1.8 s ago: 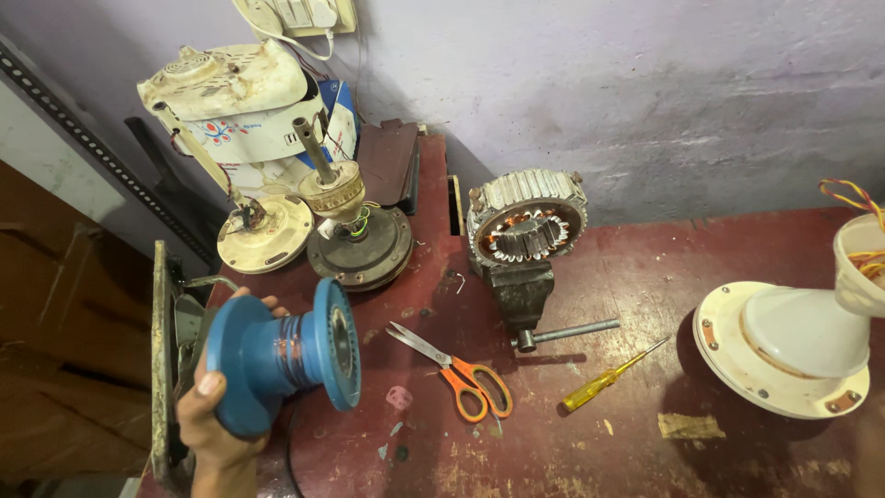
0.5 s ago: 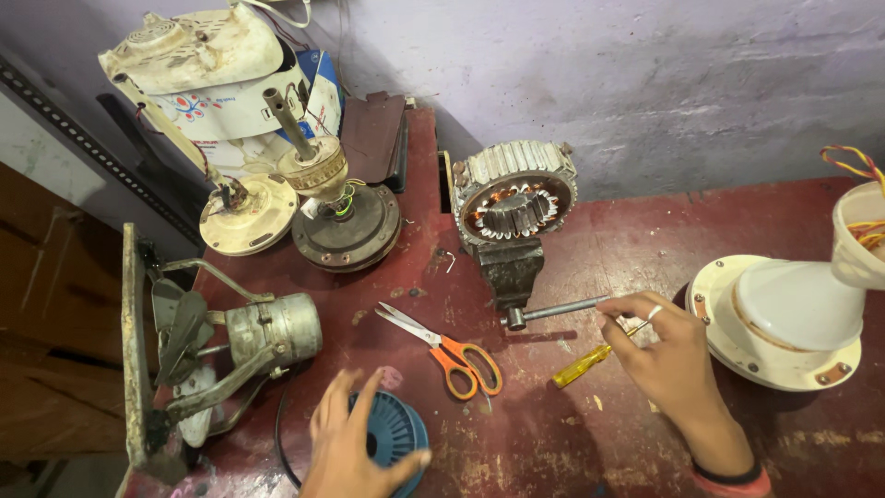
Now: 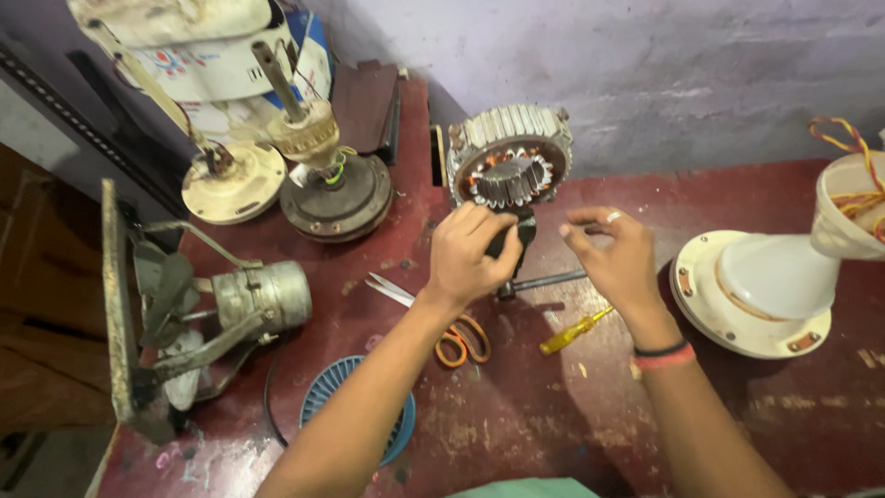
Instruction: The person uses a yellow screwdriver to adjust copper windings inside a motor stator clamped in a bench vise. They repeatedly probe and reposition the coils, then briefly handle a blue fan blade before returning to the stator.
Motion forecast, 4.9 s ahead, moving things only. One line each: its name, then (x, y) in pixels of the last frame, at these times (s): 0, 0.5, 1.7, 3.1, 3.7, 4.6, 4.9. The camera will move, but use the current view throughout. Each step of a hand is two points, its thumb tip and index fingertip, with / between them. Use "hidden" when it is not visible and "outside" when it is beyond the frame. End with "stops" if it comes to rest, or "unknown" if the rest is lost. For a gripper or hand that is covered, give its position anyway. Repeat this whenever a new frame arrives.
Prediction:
left hand: (513, 227)/(512, 218) (532, 246)/(539, 210) (531, 250)/(542, 201) (535, 259)/(536, 254) (550, 347)/(553, 336) (582, 404)/(563, 383) (601, 393)/(565, 371)
right hand: (566, 228)/(572, 217) (545, 213)/(549, 205) (540, 220)/(549, 211) (585, 441)/(593, 455) (607, 272)/(622, 271) (570, 237)/(569, 235) (597, 233)/(596, 228)

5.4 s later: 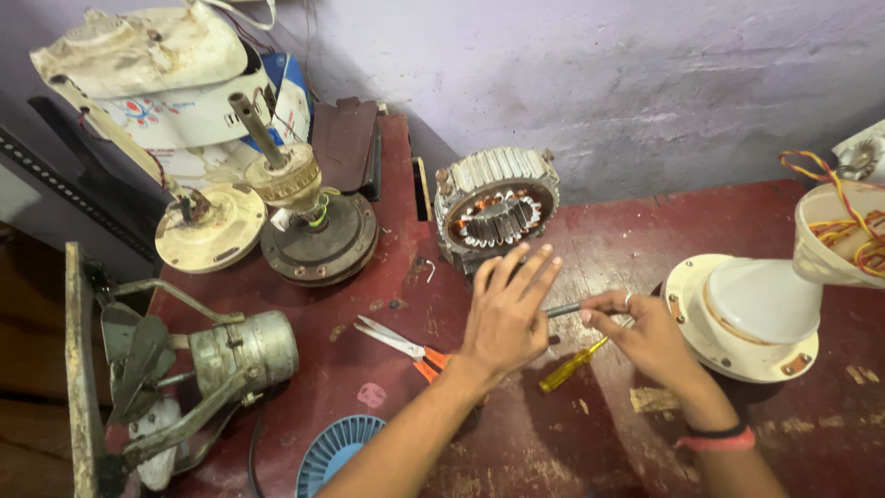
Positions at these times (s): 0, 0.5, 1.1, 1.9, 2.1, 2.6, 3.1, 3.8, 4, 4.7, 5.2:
left hand: (535, 309)/(554, 262) (518, 296)/(531, 247) (508, 291)/(534, 245) (505, 288)/(530, 245) (504, 285)/(529, 245) (427, 260)/(432, 244) (443, 167)/(474, 179) (448, 170)/(479, 179) (451, 170)/(484, 180) (477, 153)/(500, 176) (471, 165)/(493, 175)
right hand: (586, 317)/(584, 309) (551, 268)/(565, 236) (548, 300)/(553, 278) (541, 276)/(546, 272) (543, 276)/(545, 272) (533, 257)/(538, 260) (526, 258)/(531, 269) (524, 250)/(531, 262) stops

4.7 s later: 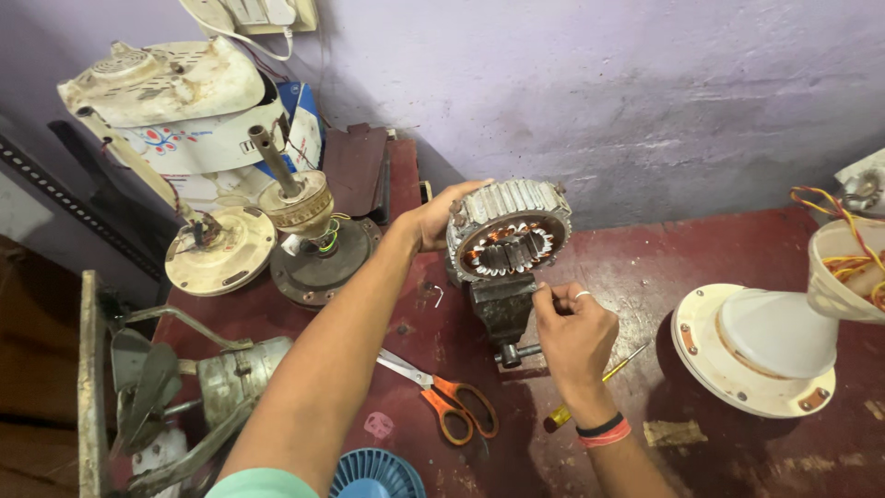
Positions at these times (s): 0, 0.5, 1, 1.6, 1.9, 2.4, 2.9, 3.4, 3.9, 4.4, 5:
left hand: (490, 182)/(512, 205) (484, 192)/(505, 202) (489, 195)/(508, 210) (486, 202)/(500, 217) (476, 201)/(492, 209) (522, 308)/(528, 297) (537, 314)/(555, 285) (535, 303)/(546, 274) (512, 296)/(512, 277) (509, 298)/(516, 267) (523, 289)/(514, 266)
right hand: (545, 284)/(548, 295) (545, 280)/(549, 293) (547, 281)/(549, 293) (567, 309)/(570, 311) (572, 323)/(577, 323) (571, 358)/(576, 348) (558, 296)/(568, 279) (560, 326)/(559, 315) (538, 270)/(537, 258) (524, 266)/(530, 252) (552, 300)/(554, 290)

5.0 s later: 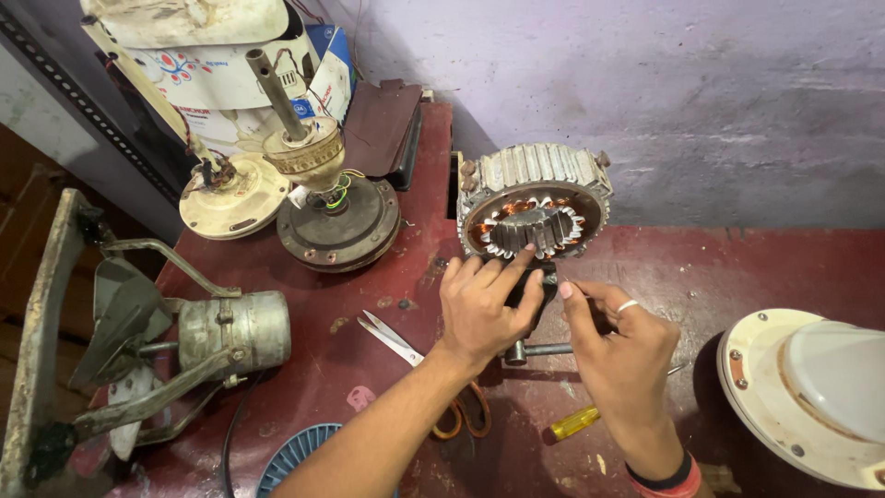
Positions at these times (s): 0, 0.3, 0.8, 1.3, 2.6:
right hand: (570, 292)/(575, 281) (580, 291)/(582, 285) (575, 277)/(579, 271) (559, 278)/(566, 269) (547, 254)/(553, 254)

